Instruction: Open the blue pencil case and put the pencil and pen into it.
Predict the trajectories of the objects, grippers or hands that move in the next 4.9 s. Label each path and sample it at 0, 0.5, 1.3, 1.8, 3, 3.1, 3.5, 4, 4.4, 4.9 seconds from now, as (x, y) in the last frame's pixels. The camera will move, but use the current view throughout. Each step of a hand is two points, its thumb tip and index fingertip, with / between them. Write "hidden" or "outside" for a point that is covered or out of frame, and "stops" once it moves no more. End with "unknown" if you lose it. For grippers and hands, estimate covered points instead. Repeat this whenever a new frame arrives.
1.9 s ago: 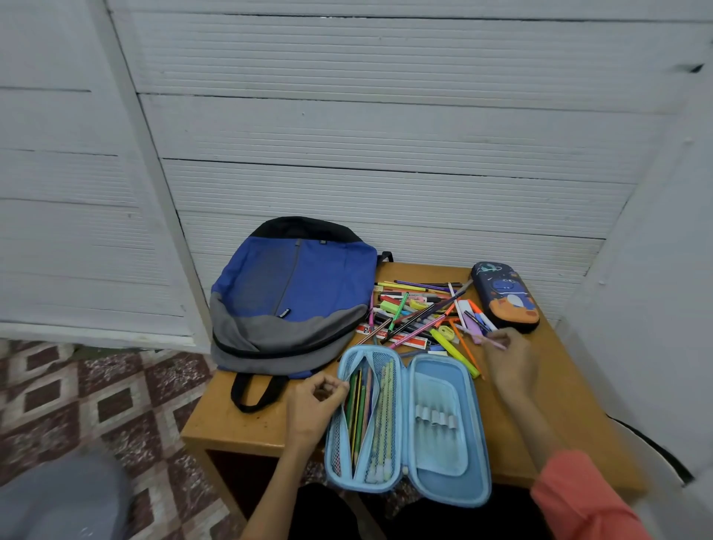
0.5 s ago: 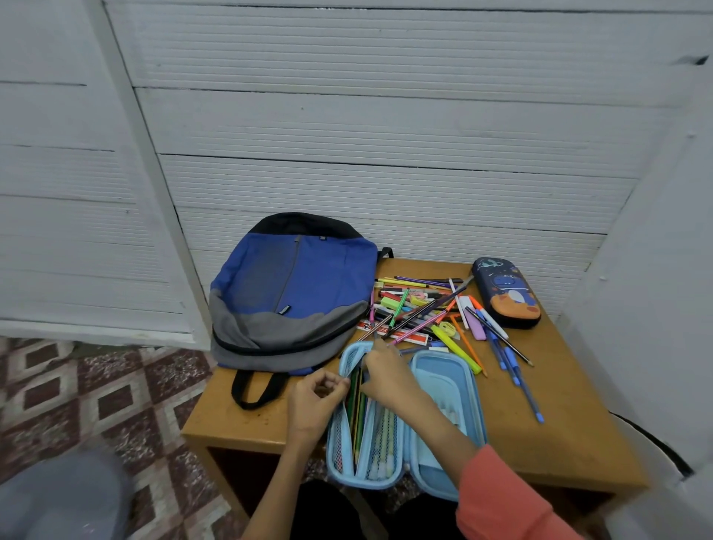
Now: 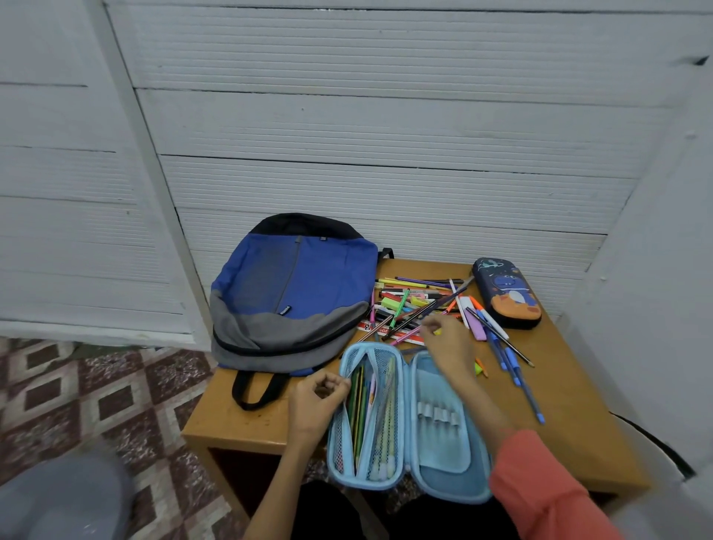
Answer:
orange pencil: (479, 364) (471, 307) (361, 411) (366, 420) (375, 418) stops
black and yellow striped pencil: (506, 342) (506, 342) (506, 342) (506, 342) (494, 324) (494, 323) (415, 326) (364, 420) (361, 423) (362, 435)
right hand: (424, 327)/(422, 323) (472, 328)/(476, 312) (348, 407)/(369, 382) (359, 399)/(368, 383) unknown

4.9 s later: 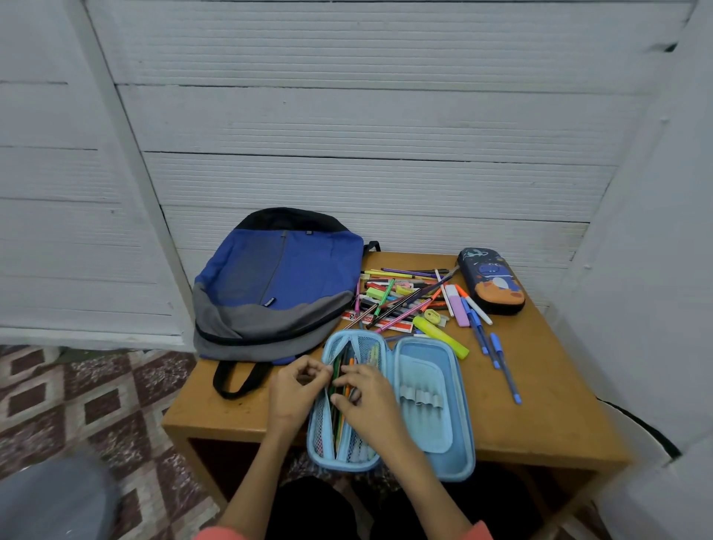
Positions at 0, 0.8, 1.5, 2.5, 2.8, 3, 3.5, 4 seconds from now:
black and yellow striped pencil: (338, 414) (340, 415) (341, 403) (342, 401) (342, 405) (342, 405) (343, 402) (343, 396)
right hand: (331, 391)/(333, 376) (330, 392)/(331, 379) (330, 392)/(331, 385) (356, 386)/(342, 359) (349, 377)/(350, 355) (407, 360)/(404, 348) (342, 389)/(343, 379) (427, 329)/(421, 322)

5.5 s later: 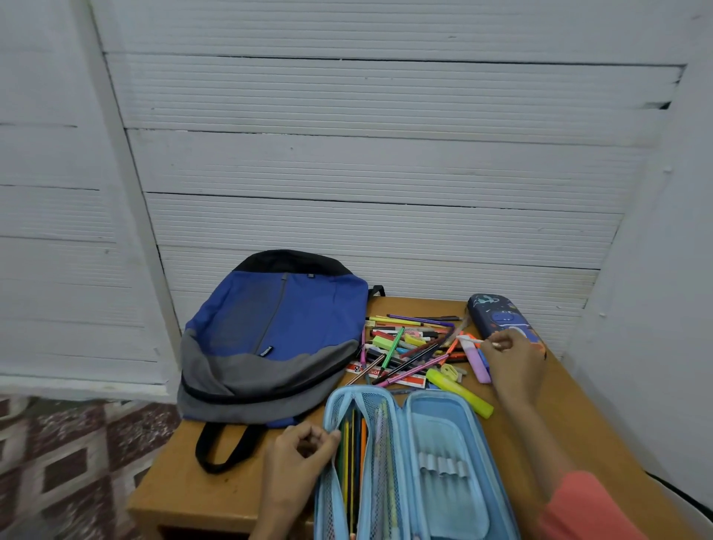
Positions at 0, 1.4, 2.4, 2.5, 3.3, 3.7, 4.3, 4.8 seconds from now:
white pencil: (481, 341) (351, 462) (346, 466) stops
dark green pencil: (417, 354) (417, 354) (417, 354) (417, 354) (417, 354) (418, 355) (453, 352) (382, 397)
right hand: (487, 343)/(489, 343) (348, 409)/(347, 391) (463, 361)/(458, 352) (466, 363)/(458, 356) (472, 367)/(464, 365) (457, 356)/(452, 350) (480, 356)/(483, 364) (386, 382)/(376, 378)

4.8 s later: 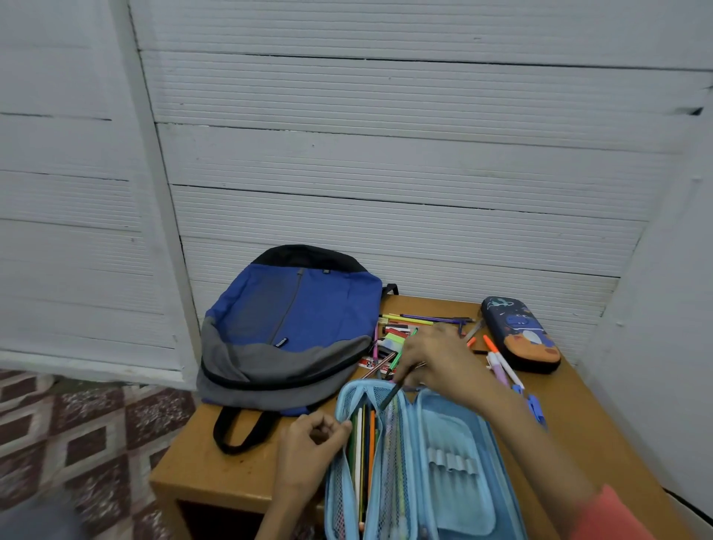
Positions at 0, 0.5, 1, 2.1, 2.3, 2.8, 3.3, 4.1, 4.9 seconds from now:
dark green pencil: (396, 390) (358, 449) (357, 451) (355, 449) (355, 449) (355, 449) (355, 449) (355, 449) hidden
red striped pencil: (425, 365) (425, 365) (425, 365) (421, 367) (435, 363) (433, 359) (435, 338) (364, 457) (359, 462)
right hand: (398, 376)/(389, 372) (362, 438)/(349, 447) (354, 432)/(355, 398) (458, 365)/(442, 357) (477, 366)/(462, 362) (440, 344)/(433, 333) (440, 326)/(436, 323) (368, 403)/(371, 382) (349, 436)/(355, 392)

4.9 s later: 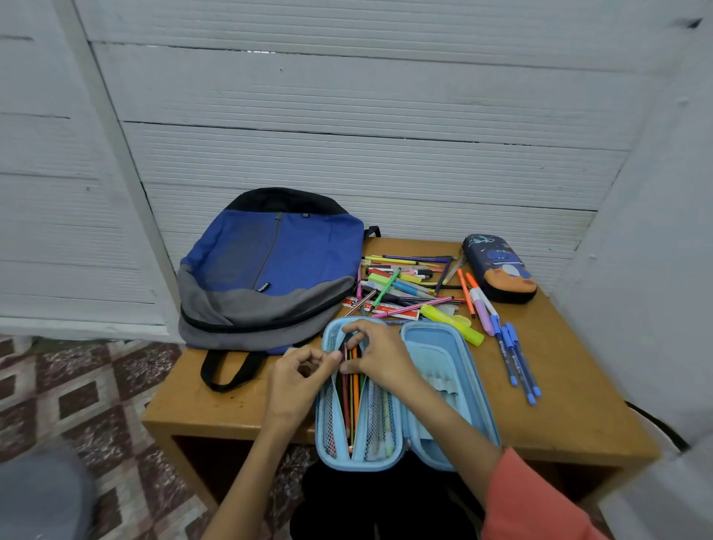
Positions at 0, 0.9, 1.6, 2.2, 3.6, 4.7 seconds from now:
purple highlighter with white cap: (482, 312) (483, 304) (361, 367) (347, 369) (351, 378) (349, 382)
left hand: (339, 353)/(334, 369) (340, 354)/(332, 370) (339, 354)/(332, 371) (341, 361)/(348, 348) (356, 372)/(343, 336) (360, 371)/(342, 357)
right hand: (336, 368)/(340, 328) (483, 302)/(492, 321) (362, 365)/(370, 370) (358, 354)/(371, 358) (360, 368)/(357, 341) (355, 315)/(341, 318)

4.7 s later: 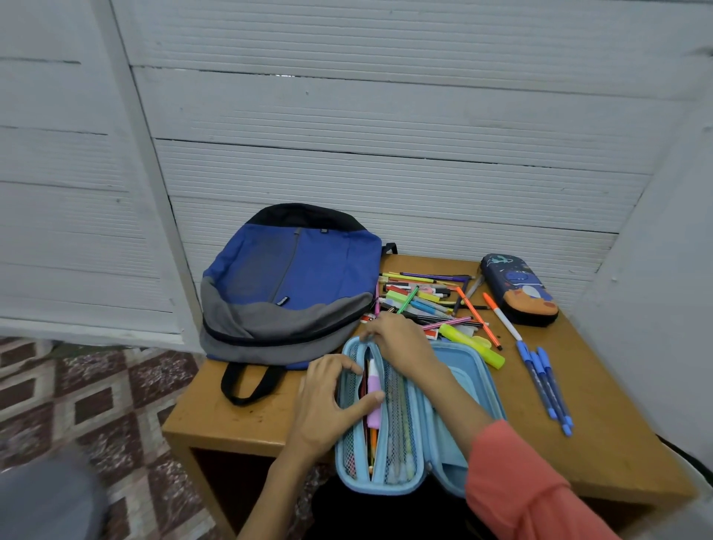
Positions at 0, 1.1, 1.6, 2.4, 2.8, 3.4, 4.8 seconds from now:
left hand: (380, 391)/(362, 376) (380, 396)/(369, 383) (380, 396)/(369, 384) (379, 393)/(367, 370) (380, 393)/(364, 367) (379, 394)/(355, 346) (353, 380)/(366, 370)
right hand: (374, 332)/(359, 335) (375, 352)/(382, 351) (373, 352)/(376, 354) (366, 381)/(364, 376) (350, 357)/(372, 356) (348, 356)/(366, 358) (361, 459)/(373, 457)

